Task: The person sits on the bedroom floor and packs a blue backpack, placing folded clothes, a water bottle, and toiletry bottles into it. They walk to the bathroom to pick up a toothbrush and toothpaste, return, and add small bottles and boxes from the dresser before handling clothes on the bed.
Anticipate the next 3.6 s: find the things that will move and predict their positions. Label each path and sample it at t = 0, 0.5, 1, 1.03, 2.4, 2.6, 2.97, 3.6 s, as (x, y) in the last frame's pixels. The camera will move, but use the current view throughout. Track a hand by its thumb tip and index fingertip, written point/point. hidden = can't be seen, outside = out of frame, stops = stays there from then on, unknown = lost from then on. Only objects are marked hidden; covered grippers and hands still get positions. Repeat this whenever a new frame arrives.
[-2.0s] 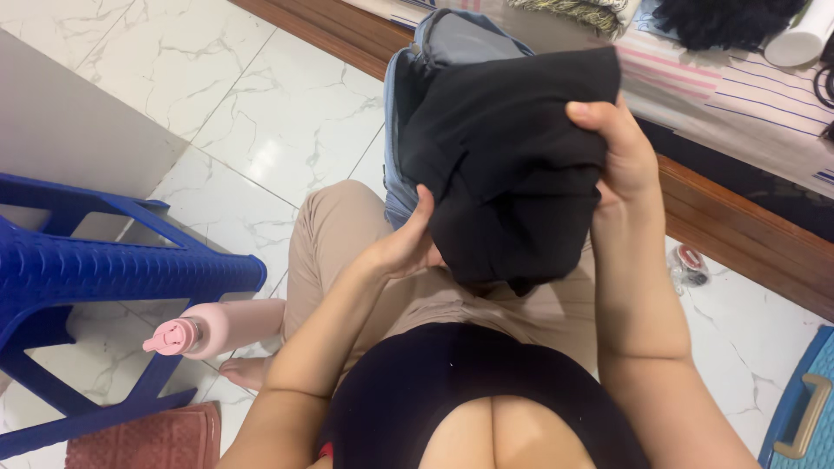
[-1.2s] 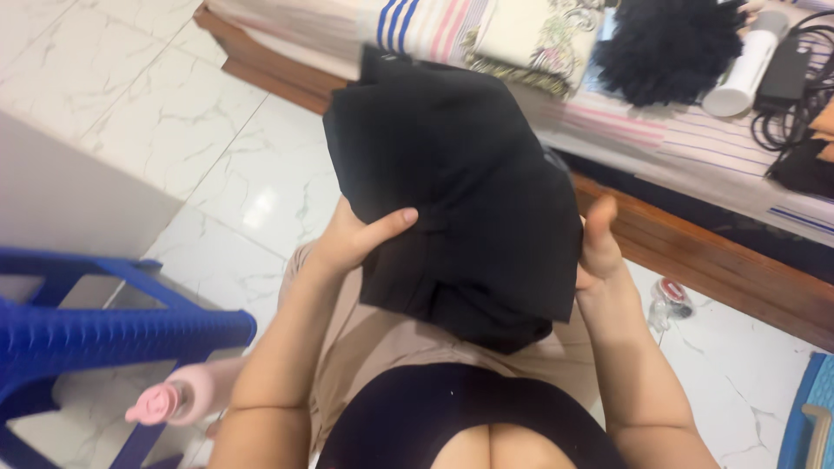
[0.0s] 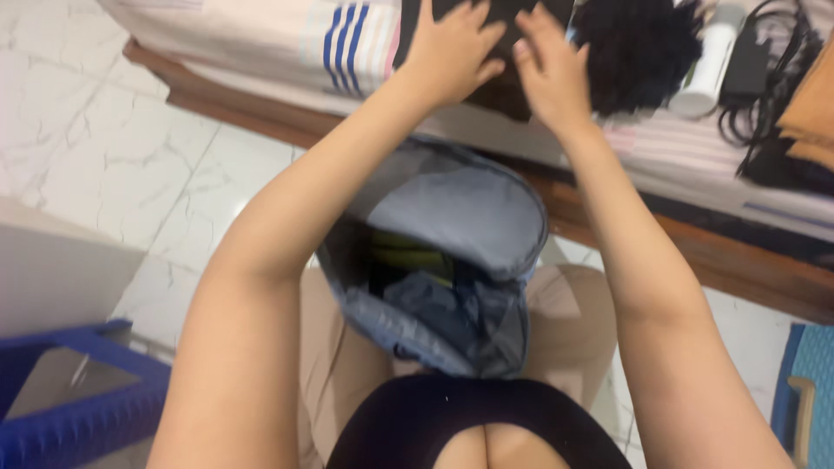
folded black garment: (495, 46) hidden hidden hidden (476, 209) stops
blue backpack: (433, 261) (430, 247) (443, 244) (445, 244) (428, 247) stops
yellow reflective vest: (410, 254) (410, 254) hidden hidden (443, 298) (442, 302) (403, 312) (361, 387)
left hand: (495, 68)/(495, 27) (411, 310)/(406, 295) (405, 316)/(405, 309) (407, 315)/(406, 307) (377, 256)/(377, 241) (399, 341)/(388, 303) (404, 315)/(404, 278) (284, 346)/(306, 263)
right hand: (514, 48)/(517, 18) (432, 297)/(436, 297) (420, 246)/(426, 244) (422, 245)/(427, 242) (480, 338)/(463, 304) (482, 366)/(465, 316) (414, 353)/(430, 346) outside/(458, 453)

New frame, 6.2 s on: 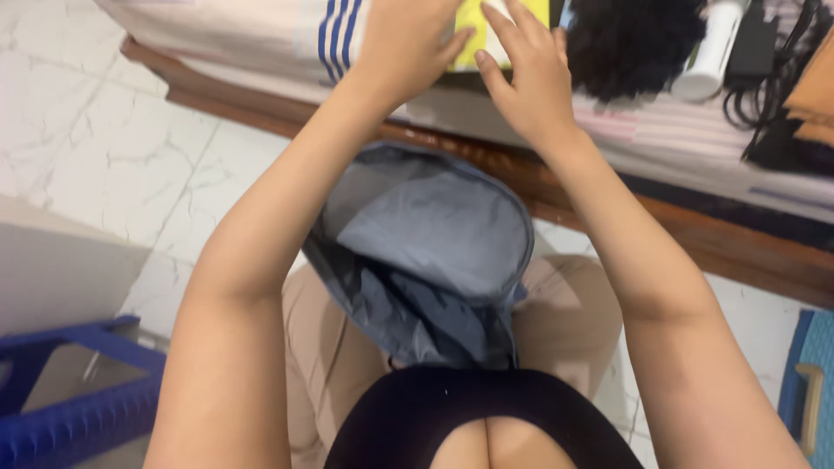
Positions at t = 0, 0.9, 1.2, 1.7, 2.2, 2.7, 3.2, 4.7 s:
blue backpack: (424, 261) (422, 257) (421, 254) (436, 226) (428, 245) (421, 260) (398, 335) (398, 335)
yellow reflective vest: (493, 29) hidden hidden hidden hidden hidden (425, 105) (425, 105)
folded pink cloth: hidden hidden hidden hidden hidden (414, 311) (520, 243) hidden
blue checked cloth: hidden hidden hidden hidden hidden (431, 278) (421, 244) (351, 223)
right hand: (481, 58)/(485, 12) (430, 262)/(433, 259) (401, 269)/(405, 262) (415, 224)/(424, 213) (427, 236)/(455, 231) (458, 331)/(451, 283) (513, 296)/(490, 232) (533, 10)/(531, 11)

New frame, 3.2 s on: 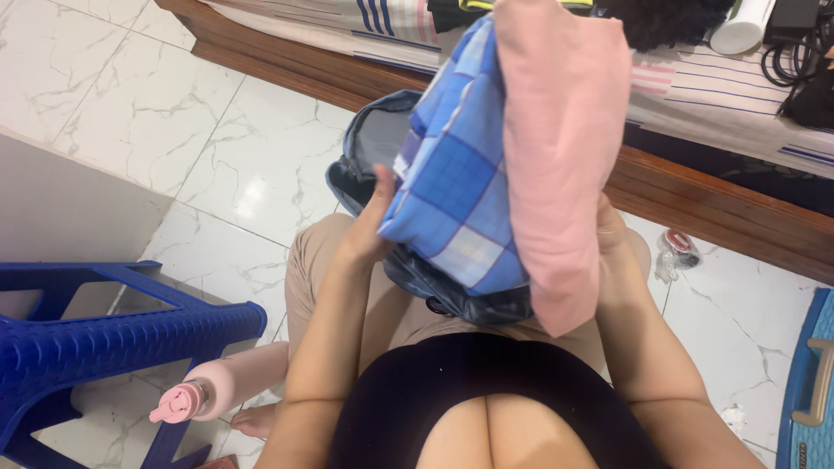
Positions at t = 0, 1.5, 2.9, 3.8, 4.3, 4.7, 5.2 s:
blue backpack: (424, 267) (424, 267) (424, 267) (417, 244) (440, 213) (468, 157) (481, 113)
folded pink cloth: (563, 156) hidden outside stops
blue checked cloth: (459, 169) (386, 149) outside hidden hidden hidden outside
left hand: (382, 165)/(441, 166) (337, 168)/(384, 145) (556, 65)/outside (359, 306)/(366, 292) (446, 315)/(467, 257) (445, 241)/(458, 234) (469, 153)/(481, 151)
right hand: (557, 199)/(531, 152) outside outside (470, 333)/(430, 274) (519, 161)/(497, 134) (575, 101)/(556, 72) (489, 149)/(483, 126)

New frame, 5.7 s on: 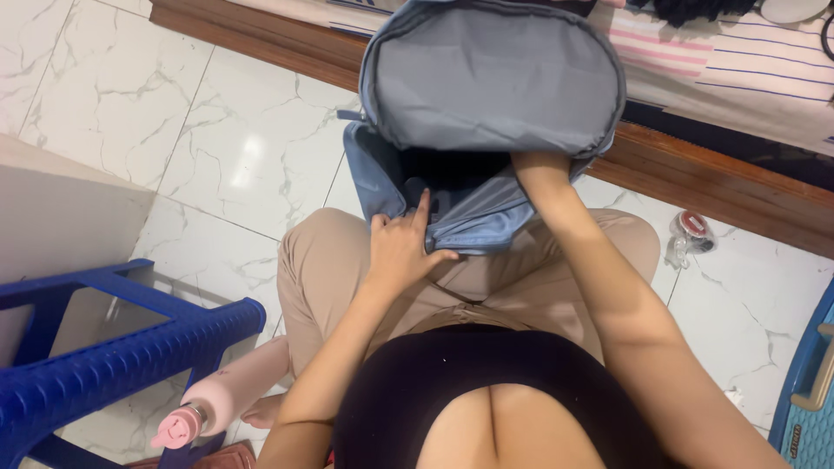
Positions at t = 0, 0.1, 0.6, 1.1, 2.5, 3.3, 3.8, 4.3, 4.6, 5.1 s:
black ThinkPad laptop: hidden hidden (461, 176) (457, 179) (467, 353) (438, 272) (304, 99) outside outside outside
left hand: (454, 253)/(425, 195) (452, 228)/(425, 176) (400, 175)/(398, 152) (380, 171)/(377, 153) (357, 329)/(373, 269) (296, 127)/(318, 92) (298, 213)/(290, 192) outside outside outside
right hand: (502, 137)/(511, 114) (508, 129)/(515, 107) (511, 178)/(522, 156) (529, 191)/(526, 167) (566, 285)/(581, 270) (523, 267)/(505, 249) (442, 192)/(443, 131) outside outside outside

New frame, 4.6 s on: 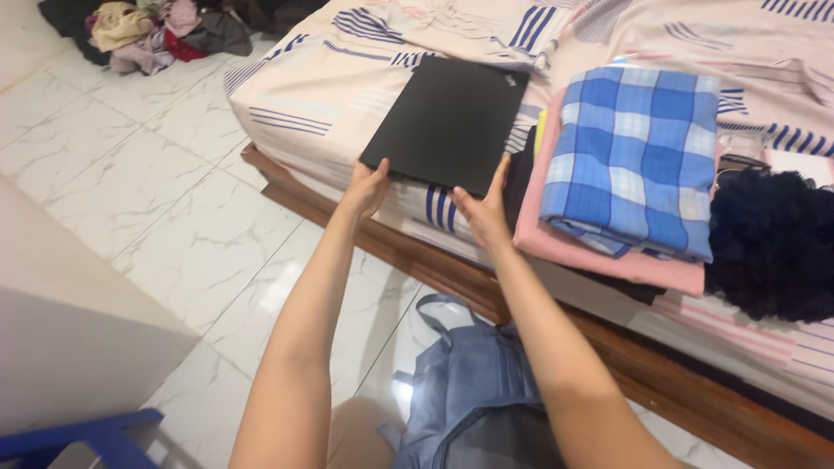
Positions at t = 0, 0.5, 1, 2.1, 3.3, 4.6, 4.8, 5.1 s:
blue backpack: (476, 397) (476, 397) outside outside outside (513, 358) (501, 358) (504, 369)
black ThinkPad laptop: (447, 124) (459, 111) (459, 120) hidden hidden hidden hidden hidden
left hand: (385, 159)/(378, 144) (410, 161)/(373, 137) (445, 413)/(443, 382) outside outside (512, 338)/(535, 329) (491, 327)/(512, 307) outside/(540, 457)
right hand: (458, 189)/(506, 156) (464, 180)/(499, 159) (486, 412)/(469, 382) (593, 430)/(595, 414) outside outside outside outside/(599, 418)

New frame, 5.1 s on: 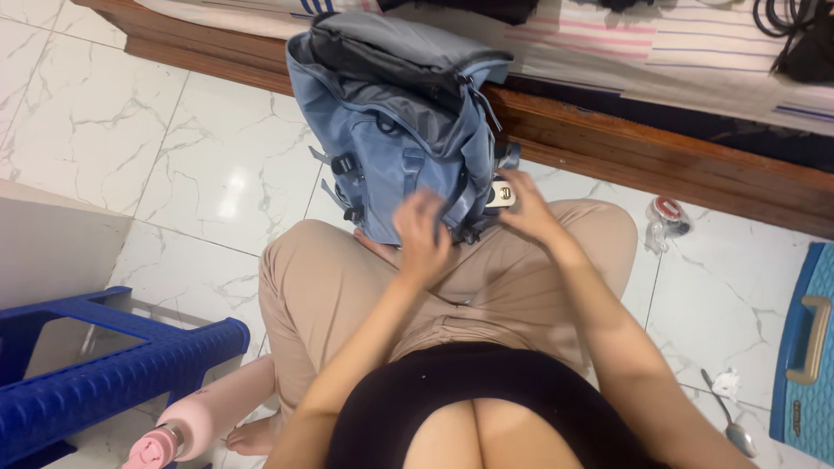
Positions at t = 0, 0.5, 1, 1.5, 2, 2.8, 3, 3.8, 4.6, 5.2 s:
blue backpack: (397, 130) (401, 151) (392, 146) (395, 136) (395, 136) (395, 136) (395, 136) (395, 136) (416, 127) (411, 137)
cream tumbler with navy lid: (499, 194) (497, 199) (489, 198) (512, 189) (452, 185) (179, 289) (182, 290) (191, 296) stops
left hand: (441, 223)/(440, 194) (476, 206)/(485, 182) (454, 208)/(456, 185) (515, 233)/(487, 171) (458, 226)/(429, 165) (219, 296)/(177, 305) (234, 299)/(192, 311) (303, 224)/(263, 200) (372, 178)/(367, 180) (371, 191)/(368, 191)
right hand: (499, 210)/(500, 168) (486, 220)/(500, 180) (474, 215)/(494, 180) (506, 214)/(549, 148) (445, 210)/(471, 142) (199, 309)/(154, 270) (201, 311)/(160, 277) (289, 195)/(270, 171) (428, 200)/(422, 179) (365, 182)/(357, 175)

